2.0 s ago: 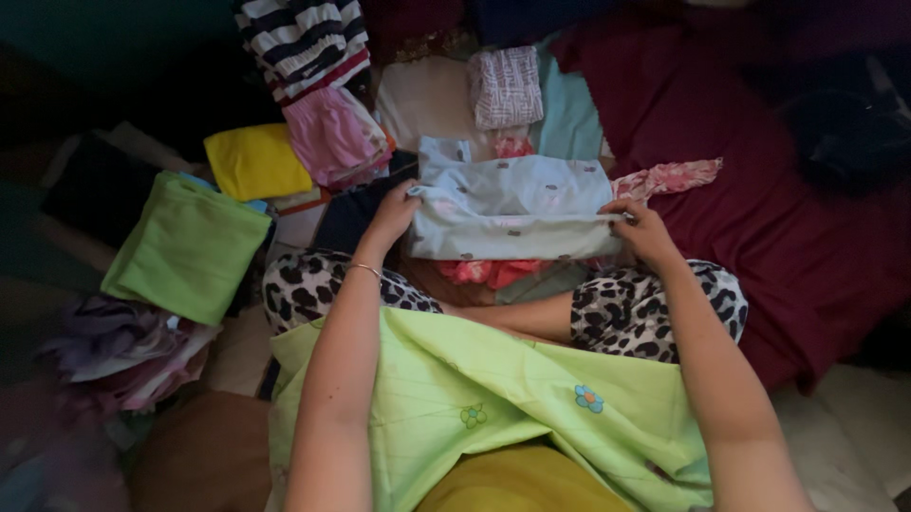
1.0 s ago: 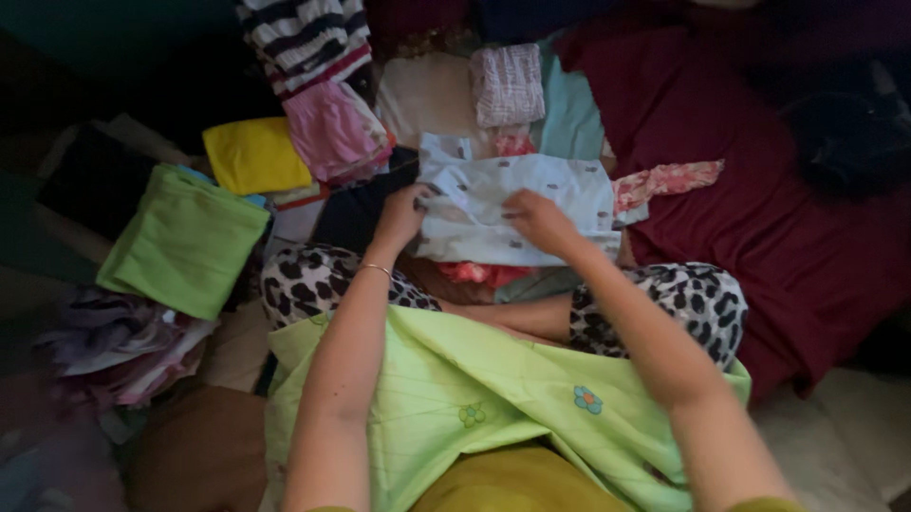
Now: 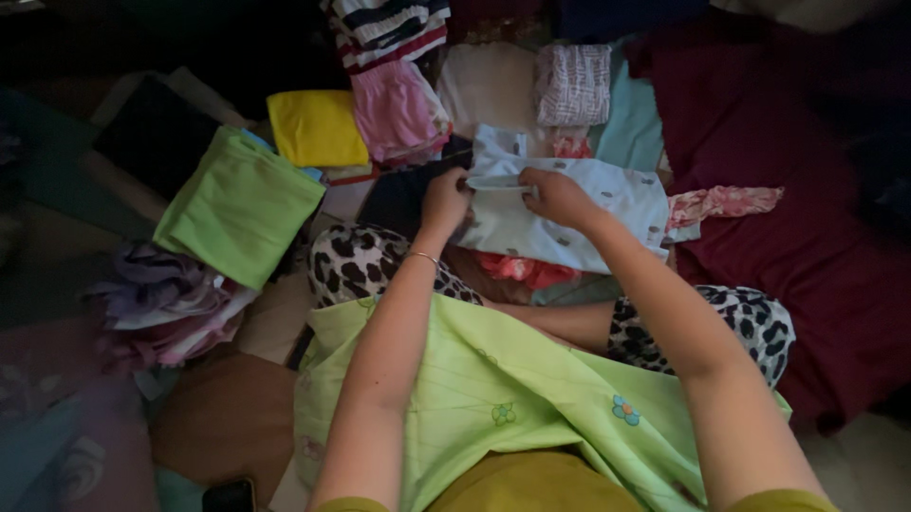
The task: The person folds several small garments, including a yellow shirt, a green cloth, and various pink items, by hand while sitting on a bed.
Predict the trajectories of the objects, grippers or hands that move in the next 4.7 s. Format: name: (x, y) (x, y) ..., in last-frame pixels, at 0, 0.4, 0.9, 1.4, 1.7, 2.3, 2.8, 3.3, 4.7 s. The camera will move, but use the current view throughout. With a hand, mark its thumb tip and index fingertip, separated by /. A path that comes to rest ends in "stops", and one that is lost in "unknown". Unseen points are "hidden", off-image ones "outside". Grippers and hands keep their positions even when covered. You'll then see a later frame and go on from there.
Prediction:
left hand: (469, 190)/(470, 179) (465, 213)/(470, 212) (471, 229)/(470, 219) (461, 238)/(476, 219) (460, 233)/(478, 210) (477, 138)/(468, 131) (478, 125)/(476, 114) (466, 210)/(473, 192) (475, 203)/(460, 185)
right hand: (526, 201)/(521, 182) (541, 230)/(524, 213) (643, 269)/(644, 254) (643, 250)/(644, 246) (644, 253)/(643, 247) (639, 168)/(635, 151) (678, 162)/(675, 157) (660, 245)/(656, 237) (499, 235)/(510, 208)

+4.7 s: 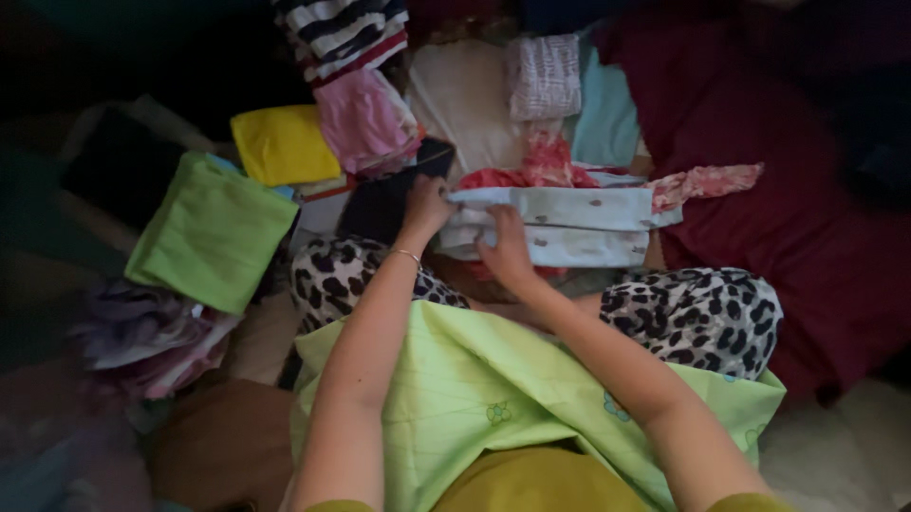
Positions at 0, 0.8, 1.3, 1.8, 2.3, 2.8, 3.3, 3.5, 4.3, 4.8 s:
light blue patterned baby shirt: (548, 225) (580, 230) (571, 230) (581, 222) (547, 225) (540, 224) (465, 169) (467, 161) (473, 164) (488, 169)
pink tie-dye shorts: (513, 275) (513, 275) (513, 275) (513, 275) (513, 275) (513, 275) (513, 275) (513, 275) (513, 275) (823, 197)
pink and cream tie-dye top: (569, 171) (569, 171) (569, 171) (569, 171) (569, 171) (569, 171) (592, 192) (578, 202) (846, 256) (846, 256)
left hand: (461, 207)/(444, 190) (538, 200)/(538, 184) (538, 232)/(515, 205) (546, 213)/(533, 199) (538, 219)/(537, 211) (525, 227)/(527, 209) (436, 180)/(441, 157) (436, 173)/(442, 153) (449, 173)/(459, 160) (463, 180)/(472, 171)
right hand: (486, 238)/(494, 211) (588, 214)/(561, 211) (575, 221)/(563, 221) (542, 252)/(570, 219) (564, 237)/(556, 228) (571, 242)/(575, 221) (602, 210)/(612, 195) (570, 219)/(575, 190) (616, 238)/(633, 216) outside

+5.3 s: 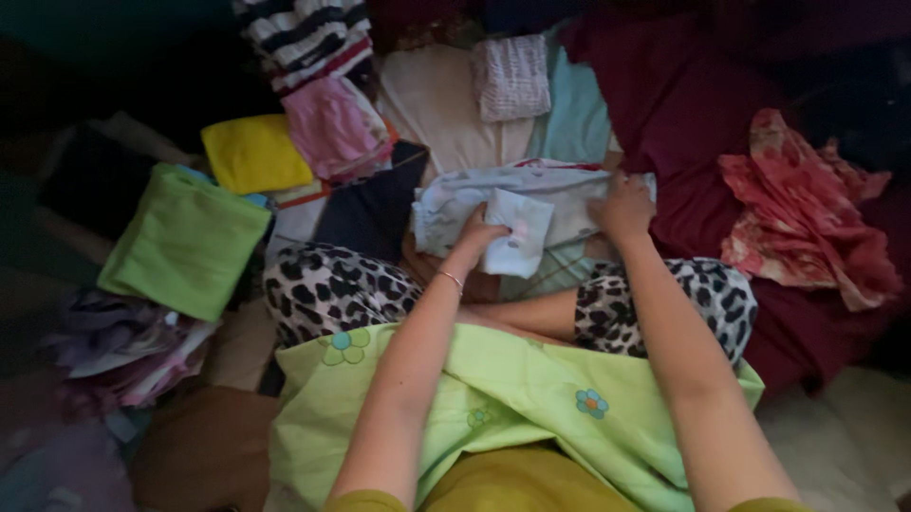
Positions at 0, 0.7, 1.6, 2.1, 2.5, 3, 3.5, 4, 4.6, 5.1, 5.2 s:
light blue patterned baby shirt: (515, 233) (516, 221) (516, 221) (516, 221) (515, 221) (514, 216) (513, 215) (519, 211) hidden hidden hidden
light blue patterned baby pants: (541, 196) (558, 209) (560, 207) (561, 204) (561, 202) (558, 201) (553, 203) (558, 199) (496, 206) (504, 207) (505, 208)
left hand: (508, 231)/(500, 204) (462, 191)/(460, 176) (462, 177)/(459, 168) (463, 175)/(460, 174) (458, 169)/(454, 168) (444, 176)/(440, 175) (497, 209)/(468, 175) (511, 213)/(497, 194) (491, 203)/(489, 193) (497, 197)/(486, 201) (494, 196)/(487, 201)
right hand: (596, 202)/(617, 177) (646, 188)/(662, 182) (662, 184)/(667, 184) (666, 185)/(661, 185) (671, 181)/(668, 176) (657, 183)/(660, 166) (644, 192)/(672, 161) (617, 184)/(634, 145) (555, 202)/(560, 189) (542, 211)/(537, 205) (542, 212)/(538, 203)

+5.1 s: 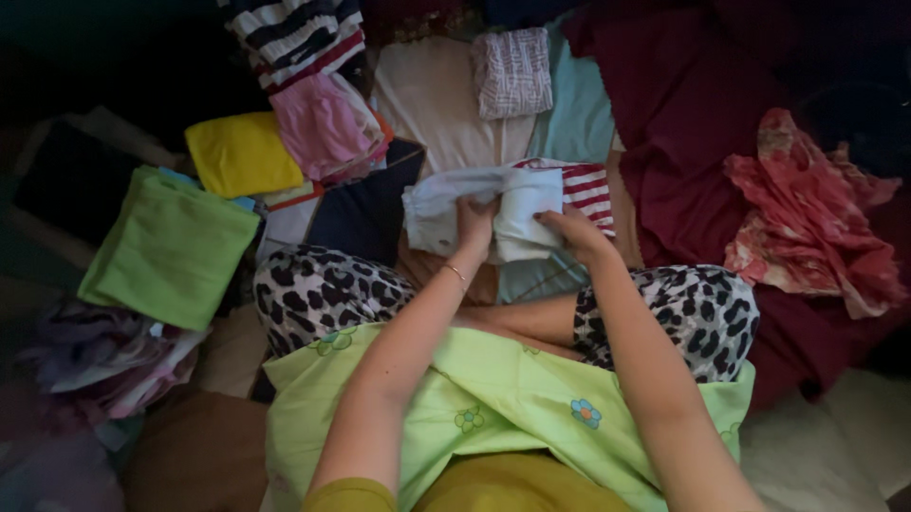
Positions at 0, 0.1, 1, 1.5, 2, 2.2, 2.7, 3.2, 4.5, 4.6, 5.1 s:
light blue patterned baby pants: (501, 212) (502, 212) (490, 201) (454, 226) (496, 226) (496, 215) (535, 26) (533, 56) (554, 63) stops
pink tie-dye shorts: (807, 203) (807, 203) (807, 203) (807, 203) (807, 203) (807, 203) (807, 203) (807, 203) (789, 130) (675, 132) (593, 227)
left hand: (494, 201)/(483, 205) (492, 200)/(484, 205) (469, 197)/(465, 182) (431, 218)/(423, 209) (487, 213)/(465, 178) (489, 201)/(480, 180) (523, 58)/(515, 47) (533, 81)/(524, 75) (583, 205)/(590, 160) (638, 208)/(669, 162) (570, 216)/(558, 178)
right hand: (540, 217)/(535, 211) (540, 219)/(536, 209) (511, 223)/(526, 196) (475, 230)/(471, 218) (520, 220)/(512, 216) (526, 211)/(513, 200) (569, 185)/(547, 180) (572, 186)/(552, 182) (783, 157)/(785, 141) (727, 171)/(728, 152) (690, 176)/(673, 160)

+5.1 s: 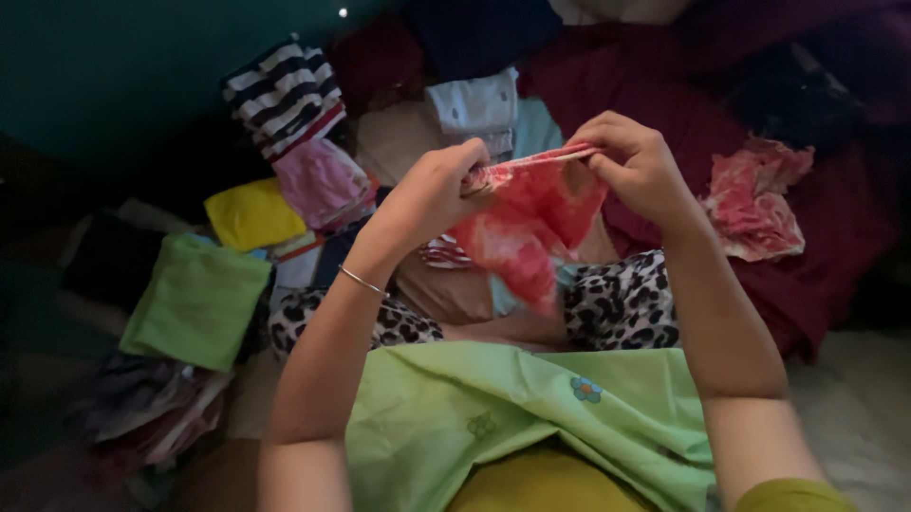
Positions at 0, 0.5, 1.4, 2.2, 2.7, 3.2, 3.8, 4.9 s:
pink tie-dye shorts: (530, 216) (528, 202) (527, 203) (494, 205) (505, 201) (490, 209) (466, 217) (458, 197)
left hand: (497, 205)/(480, 177) (463, 192)/(501, 168) (481, 185)/(494, 172) (453, 144)/(465, 133) (384, 155)/(412, 125) (391, 202)/(414, 181) (361, 202)/(373, 185) (418, 237)/(409, 205)
right hand: (593, 156)/(575, 146) (587, 163)/(571, 150) (576, 170)/(562, 159) (506, 258)/(505, 229) (564, 241)/(541, 199) (548, 226)/(551, 183) (569, 203)/(550, 203) (550, 266)/(530, 266)

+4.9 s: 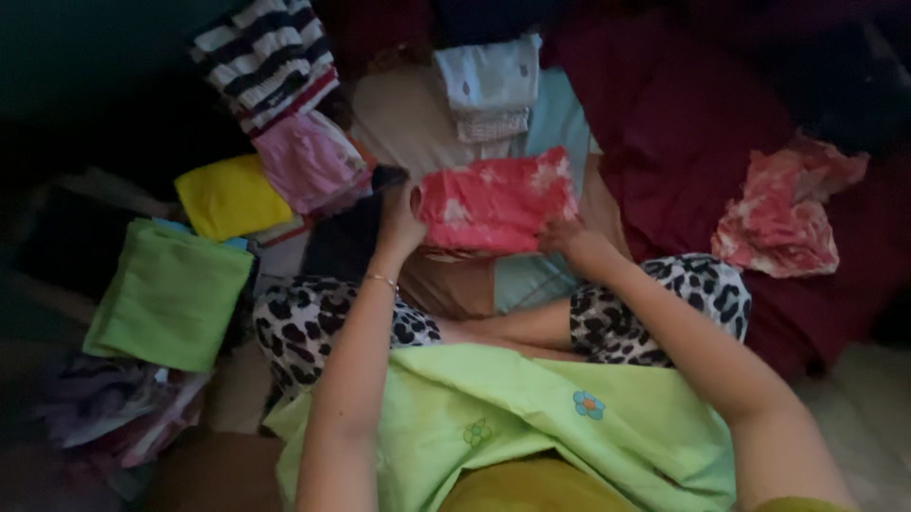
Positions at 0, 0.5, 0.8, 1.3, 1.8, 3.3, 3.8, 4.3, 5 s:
pink tie-dye shorts: (495, 203) (544, 197) (501, 204) stops
pink and cream tie-dye top: (784, 209) (784, 209) (832, 200) (642, 207) (586, 268) (498, 279) (625, 305) (544, 277) (456, 223)
left hand: (427, 211)/(419, 176) (542, 249)/(553, 233) (550, 242)/(556, 224) (576, 208)/(583, 195) (505, 250)/(481, 192) (578, 270)/(596, 259) (493, 247)/(500, 248) (485, 247)/(493, 245) (459, 239)/(464, 228)
right hand: (564, 251)/(543, 250) (613, 218)/(614, 204) (787, 220)/(812, 206) (708, 188)/(675, 183) (721, 163)/(665, 137) (573, 251)/(581, 238) (550, 270)/(549, 256) (603, 230)/(599, 216) (430, 341)/(413, 316)

